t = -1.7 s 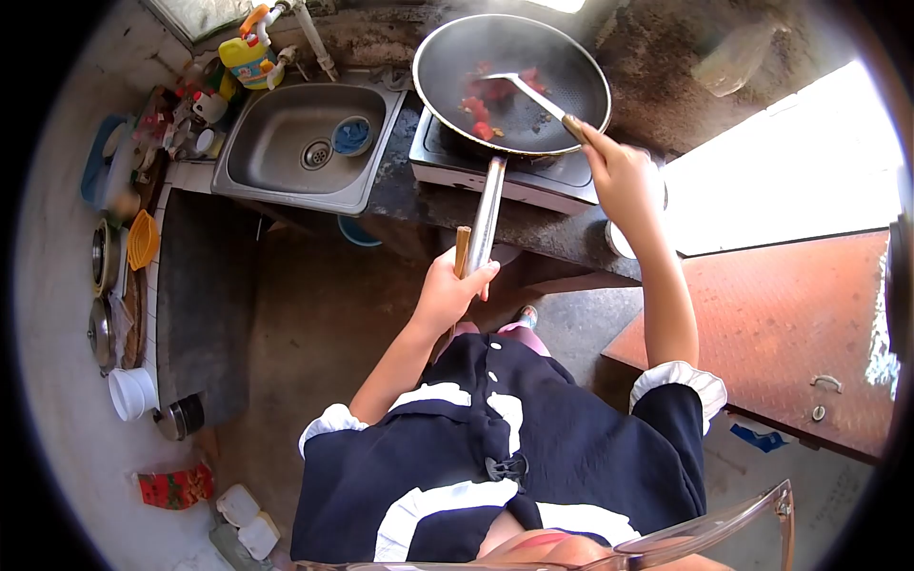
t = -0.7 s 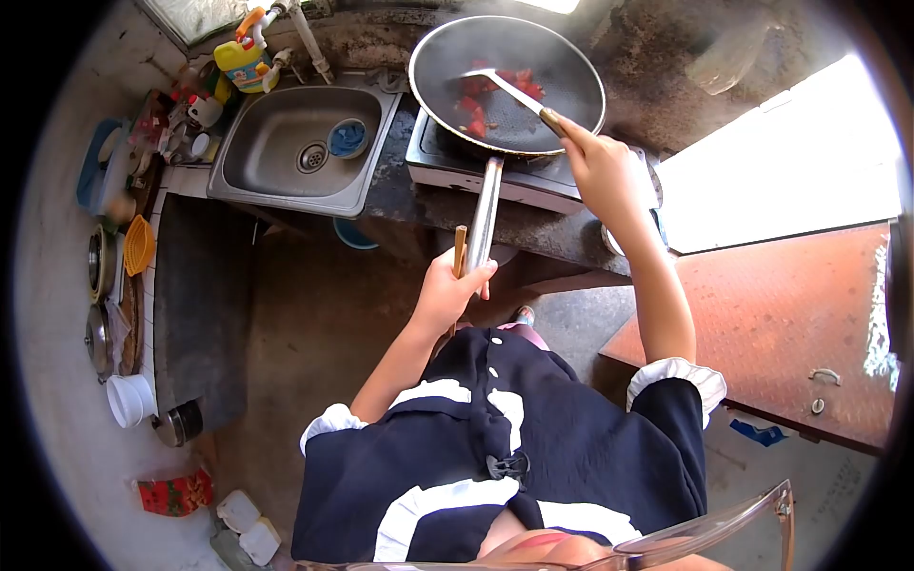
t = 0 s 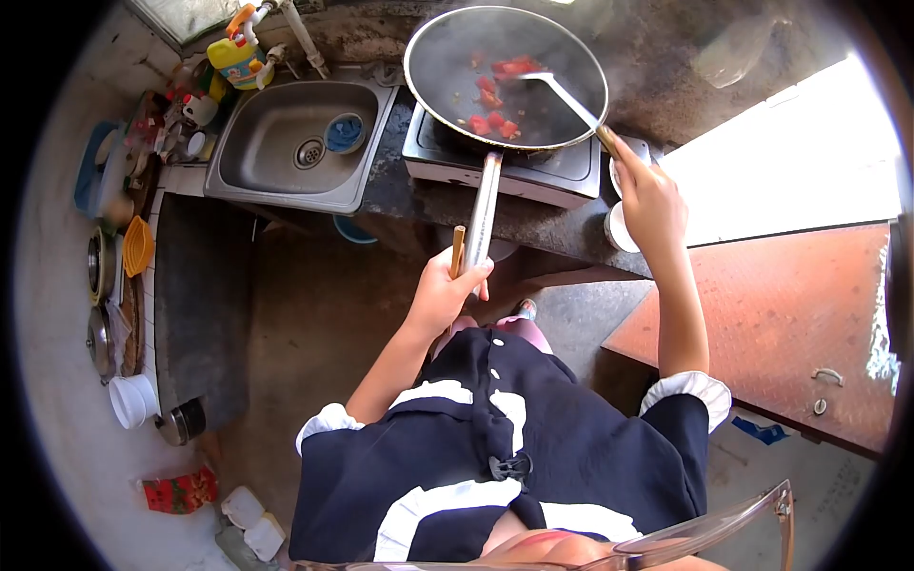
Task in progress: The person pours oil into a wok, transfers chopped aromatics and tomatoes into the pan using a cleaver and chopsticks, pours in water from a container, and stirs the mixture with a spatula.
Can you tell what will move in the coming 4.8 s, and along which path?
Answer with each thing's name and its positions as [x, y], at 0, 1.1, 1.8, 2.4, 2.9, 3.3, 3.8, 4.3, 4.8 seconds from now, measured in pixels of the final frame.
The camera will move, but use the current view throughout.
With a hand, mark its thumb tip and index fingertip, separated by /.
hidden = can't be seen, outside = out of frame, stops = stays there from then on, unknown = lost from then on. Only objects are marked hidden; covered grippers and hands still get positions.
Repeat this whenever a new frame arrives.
metal spatula with wooden handle: [586, 116] [571, 116] [596, 159] [542, 105] [624, 150] [571, 73] [638, 148] [547, 79] [615, 165]
chopped red tomato pieces: [497, 97] [487, 90] [491, 101] [488, 81] [522, 93] [501, 83] [511, 92] [488, 82] [518, 72]
right hand: [623, 167]/[617, 138] [619, 166]/[613, 138] [663, 229]/[658, 195] [590, 150]/[578, 122] [687, 209]/[677, 180] [613, 109]/[603, 89] [715, 210]/[706, 180] [603, 120]/[593, 100] [681, 260]/[681, 221]

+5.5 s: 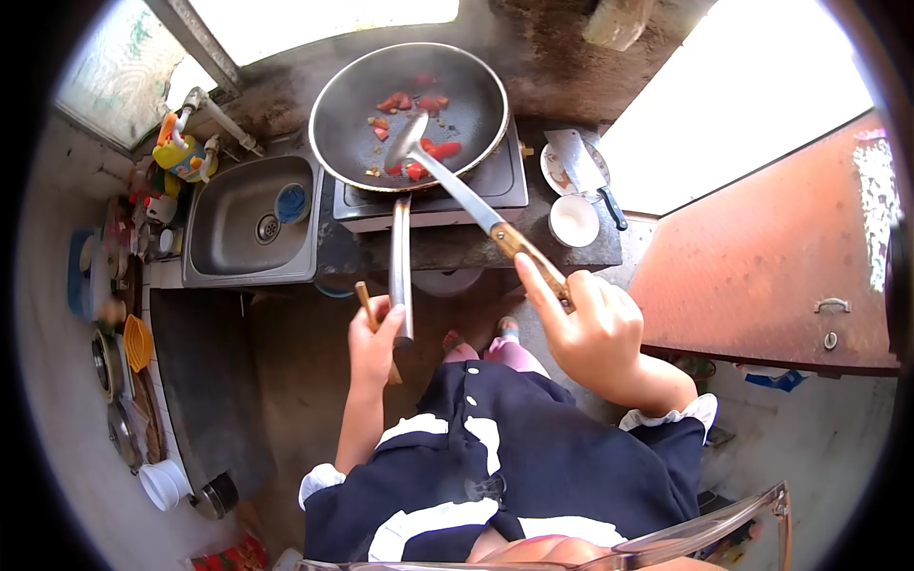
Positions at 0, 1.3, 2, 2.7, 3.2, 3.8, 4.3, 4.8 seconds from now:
metal spatula with wooden handle: [478, 210] [473, 125] [374, 169] [378, 143] [389, 172] [393, 176] [364, 147] [337, 107]
wooden chopsticks: [376, 327] [315, 388] [211, 335] [218, 332] [227, 333] [229, 334] [231, 335] [203, 289]
chopped red tomato pieces: [413, 133] [384, 154] [232, 186] [288, 153] [268, 159] [270, 162] [248, 169] [228, 148]
left hand: [393, 306]/[396, 300] [320, 356]/[347, 367] [218, 317]/[232, 330] [226, 311]/[240, 324] [234, 313]/[248, 325] unknown
right hand: [556, 292]/[529, 257] [528, 163]/[522, 138] [428, 238]/[426, 205] [423, 182]/[423, 160] [446, 234]/[438, 201] [459, 233]/[446, 202] [431, 165]/[406, 140] [377, 79]/[360, 73]

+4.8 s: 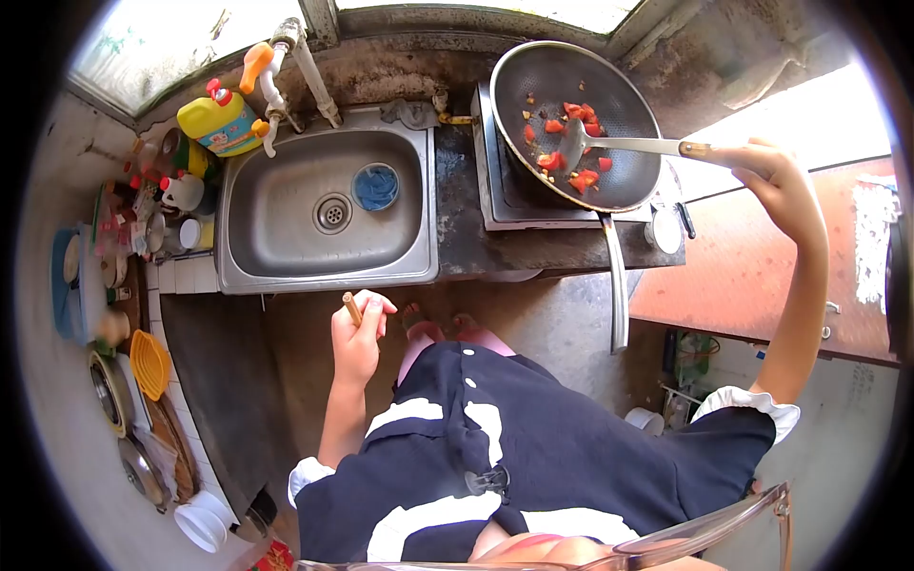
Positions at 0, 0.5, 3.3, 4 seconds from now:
metal spatula with wooden handle: [657, 146] [644, 127] [661, 147] [675, 197]
wooden chopsticks: [357, 317] [331, 282] hidden [414, 296]
chopped red tomato pieces: [571, 146] [558, 130] [583, 143] [588, 152]
left hand: [377, 296]/[392, 312] [351, 263]/[366, 282] unknown
right hand: [739, 172]/[718, 149] [730, 151]/[709, 129] [699, 198]/[698, 176] [723, 250]/[722, 226]

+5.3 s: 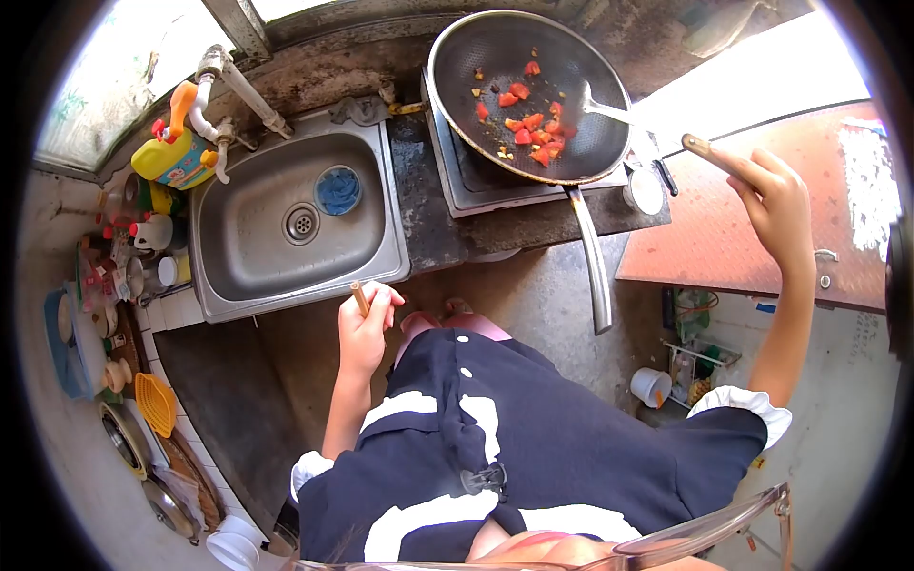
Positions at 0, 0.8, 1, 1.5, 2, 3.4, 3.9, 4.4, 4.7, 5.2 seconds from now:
metal spatula with wooden handle: [651, 126] [651, 106] [648, 96] [642, 102] [638, 127] [655, 149] [645, 134] [657, 135] [655, 124] [663, 95]
wooden chopsticks: hidden [373, 306] [373, 307] [375, 309] [376, 315] [546, 281] [584, 284] stops
right hand: [740, 180]/[720, 149] [734, 137]/[713, 110] [729, 118]/[710, 96] [721, 119]/[695, 95] [713, 167]/[688, 137] [721, 194]/[710, 166] [708, 178]/[696, 153] [729, 174]/[713, 148] [724, 149]/[706, 123] [731, 118]/[717, 98]

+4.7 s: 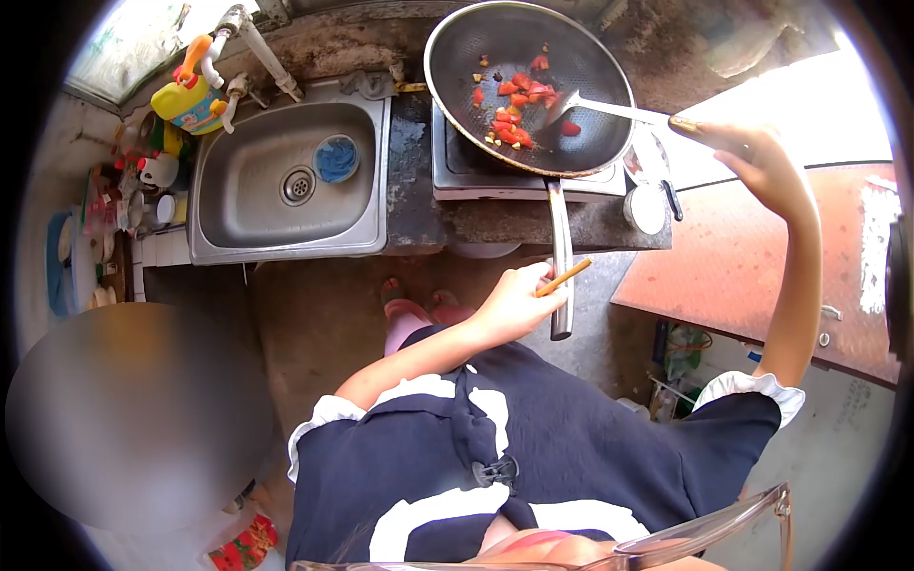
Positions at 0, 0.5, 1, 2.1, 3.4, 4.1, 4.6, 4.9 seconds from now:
metal spatula with wooden handle: [646, 117] [662, 92] [657, 94] [641, 89] [616, 93] [629, 133] [623, 130] [589, 95]
chopped red tomato pieces: [520, 108] [524, 106] [523, 107] [522, 107] [524, 103] [522, 101] [516, 92] [513, 91]
right hand: [722, 153]/[704, 123] [736, 124]/[723, 103] [728, 121]/[715, 99] [716, 109]/[698, 77] [694, 126]/[672, 90] [701, 184]/[691, 155] [683, 186]/[678, 155] [647, 147]/[636, 117]

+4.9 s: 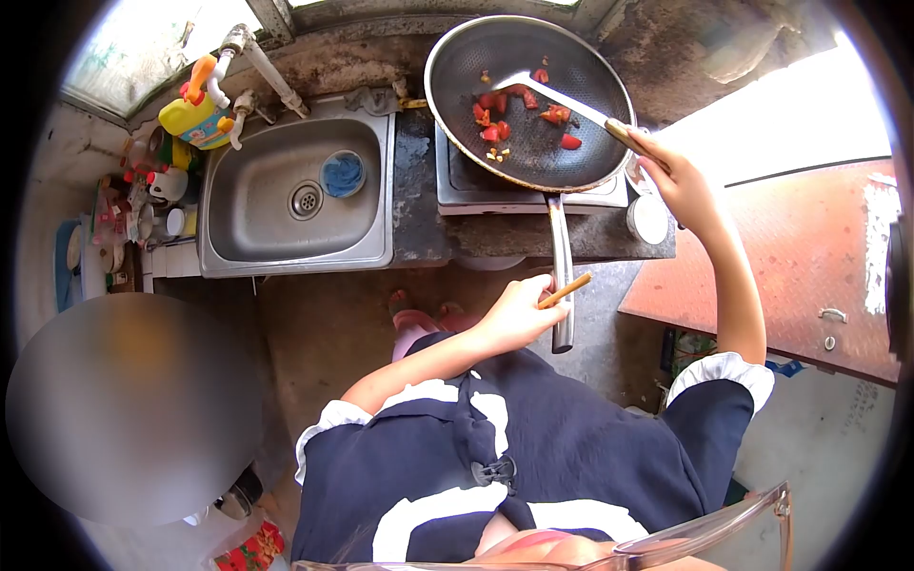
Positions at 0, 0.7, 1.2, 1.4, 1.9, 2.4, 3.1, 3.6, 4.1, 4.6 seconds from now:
metal spatula with wooden handle: [586, 111] [663, 156] [656, 127] [656, 121] [652, 100] [646, 94] [627, 87] [602, 79] [600, 131] [612, 104]
chopped red tomato pieces: [511, 110] [540, 122] [529, 123] [528, 123] [529, 126] [525, 125] [517, 129] [519, 128] [519, 124] [531, 132]
right hand: [643, 162]/[632, 132] [732, 203]/[724, 175] [733, 167]/[718, 139] [739, 153]/[720, 126] [733, 117]/[714, 93] [731, 108]/[706, 84] [721, 94]/[687, 69] [686, 73]/[653, 51] [690, 159]/[651, 134] [689, 115]/[657, 89]

